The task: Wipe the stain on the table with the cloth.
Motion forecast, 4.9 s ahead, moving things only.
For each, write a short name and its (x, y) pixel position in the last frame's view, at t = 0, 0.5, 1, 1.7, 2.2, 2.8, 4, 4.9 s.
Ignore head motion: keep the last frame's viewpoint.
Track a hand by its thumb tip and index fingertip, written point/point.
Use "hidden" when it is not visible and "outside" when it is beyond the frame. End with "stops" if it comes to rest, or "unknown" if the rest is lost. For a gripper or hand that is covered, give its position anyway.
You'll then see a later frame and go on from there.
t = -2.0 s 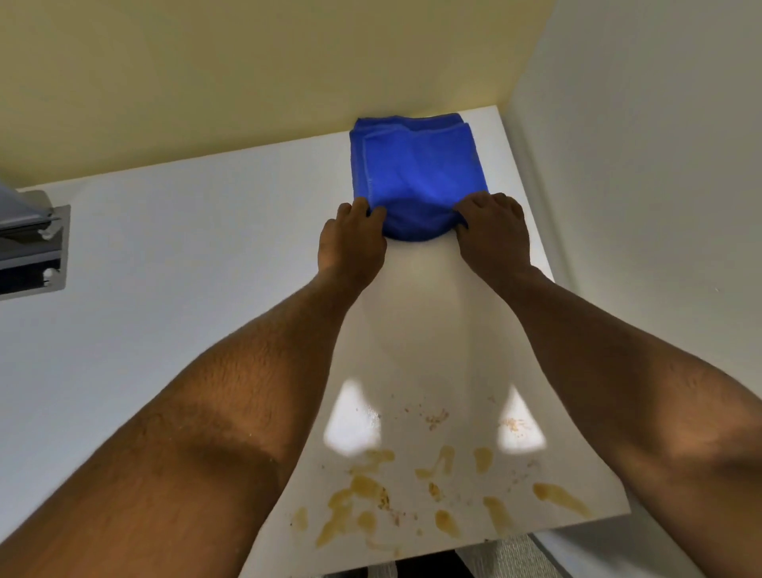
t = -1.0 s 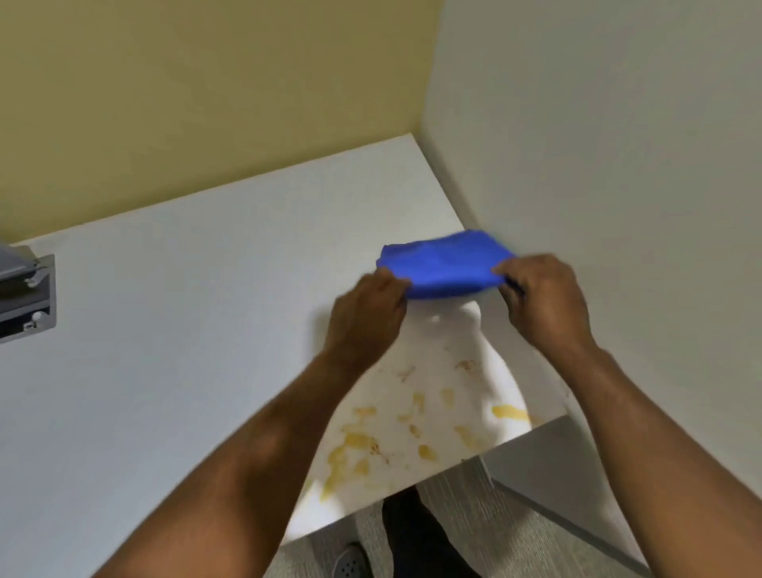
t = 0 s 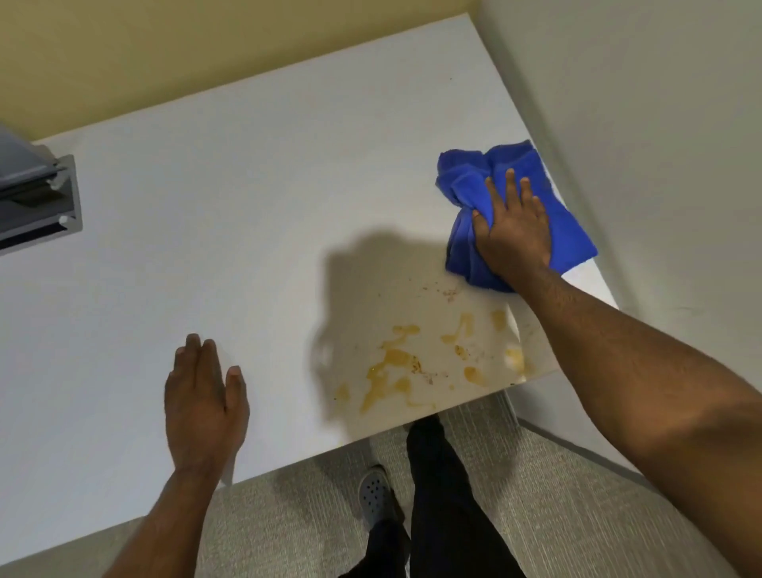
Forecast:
blue cloth: (510, 216) (520, 244) (485, 281) (388, 344) (353, 408) (414, 341) (495, 369) (579, 334)
left hand: (229, 373)/(205, 351) (234, 370)/(206, 343) (234, 371)/(205, 344) (222, 370)/(206, 339) (215, 384)/(212, 352) (325, 337)/(306, 304) (358, 343)/(306, 299) (359, 341)/(309, 303)
right hand: (477, 216)/(491, 185) (486, 234)/(500, 199) (465, 273)/(473, 238) (356, 349)/(345, 310) (328, 410)/(317, 368) (390, 340)/(392, 301) (467, 365)/(469, 325) (576, 312)/(602, 290)

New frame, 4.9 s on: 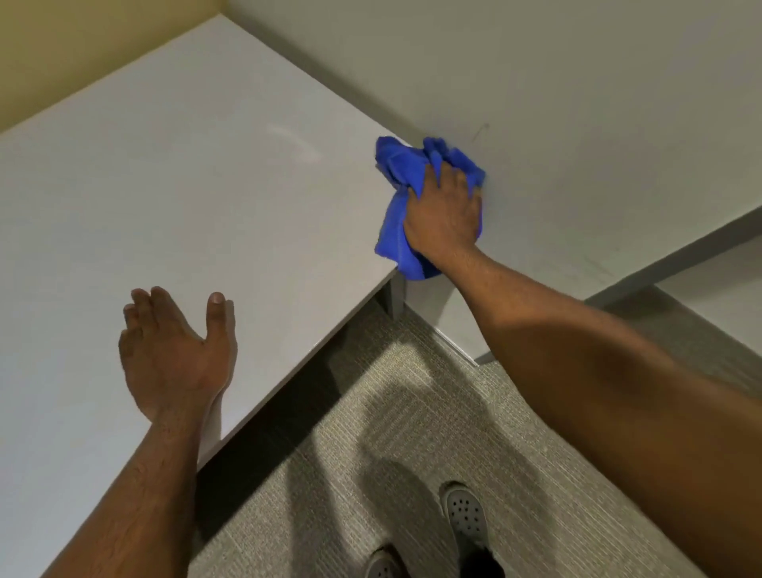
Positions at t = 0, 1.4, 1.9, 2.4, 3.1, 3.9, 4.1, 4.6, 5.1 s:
blue cloth: (423, 203) (335, 303) (311, 330) (215, 440) (390, 241) (357, 224) (288, 271) (297, 280) (272, 174)
left hand: (212, 298)/(147, 293) (116, 409)/(93, 402) (122, 408)/(78, 378) (117, 401)/(102, 368) (136, 400)/(96, 364) (133, 395)/(97, 360) (135, 394)/(99, 358) (129, 398)/(99, 363) (175, 294)/(136, 284)
right hand: (410, 186)/(423, 161) (354, 281)/(380, 283) (321, 309)/(319, 314) (228, 412)/(238, 416) (356, 226)/(400, 204) (300, 219)/(320, 181) (223, 287)/(241, 230) (239, 308)/(235, 249) (208, 193)/(217, 150)

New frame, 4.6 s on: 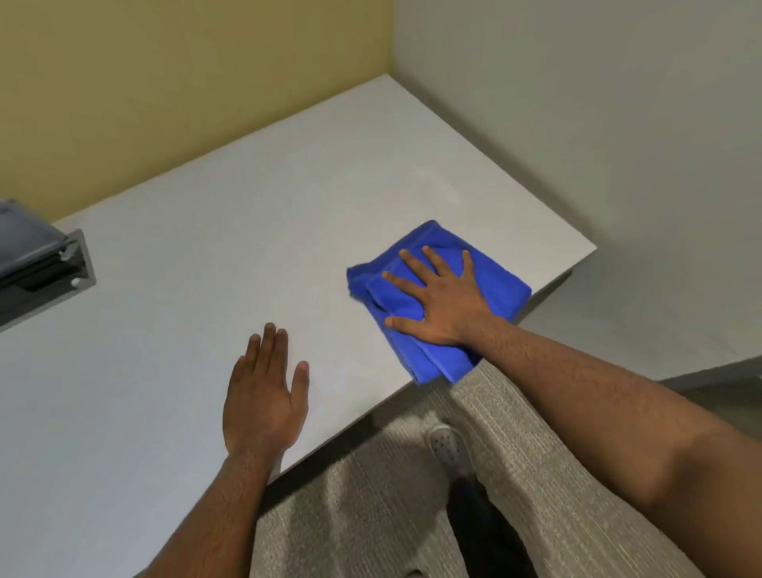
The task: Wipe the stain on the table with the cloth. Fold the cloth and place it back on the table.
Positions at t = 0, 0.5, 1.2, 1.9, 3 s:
blue cloth: (437, 300) (422, 208) (404, 194) (407, 175) (352, 113)
left hand: (299, 365)/(275, 332) (338, 292)/(306, 277) (362, 225)/(341, 231) (369, 186)/(352, 184) (311, 110)/(292, 108)
right hand: (389, 313)/(389, 265) (374, 217)/(381, 183) (447, 160)/(448, 155) (444, 143)/(435, 116) (374, 77)/(389, 66)

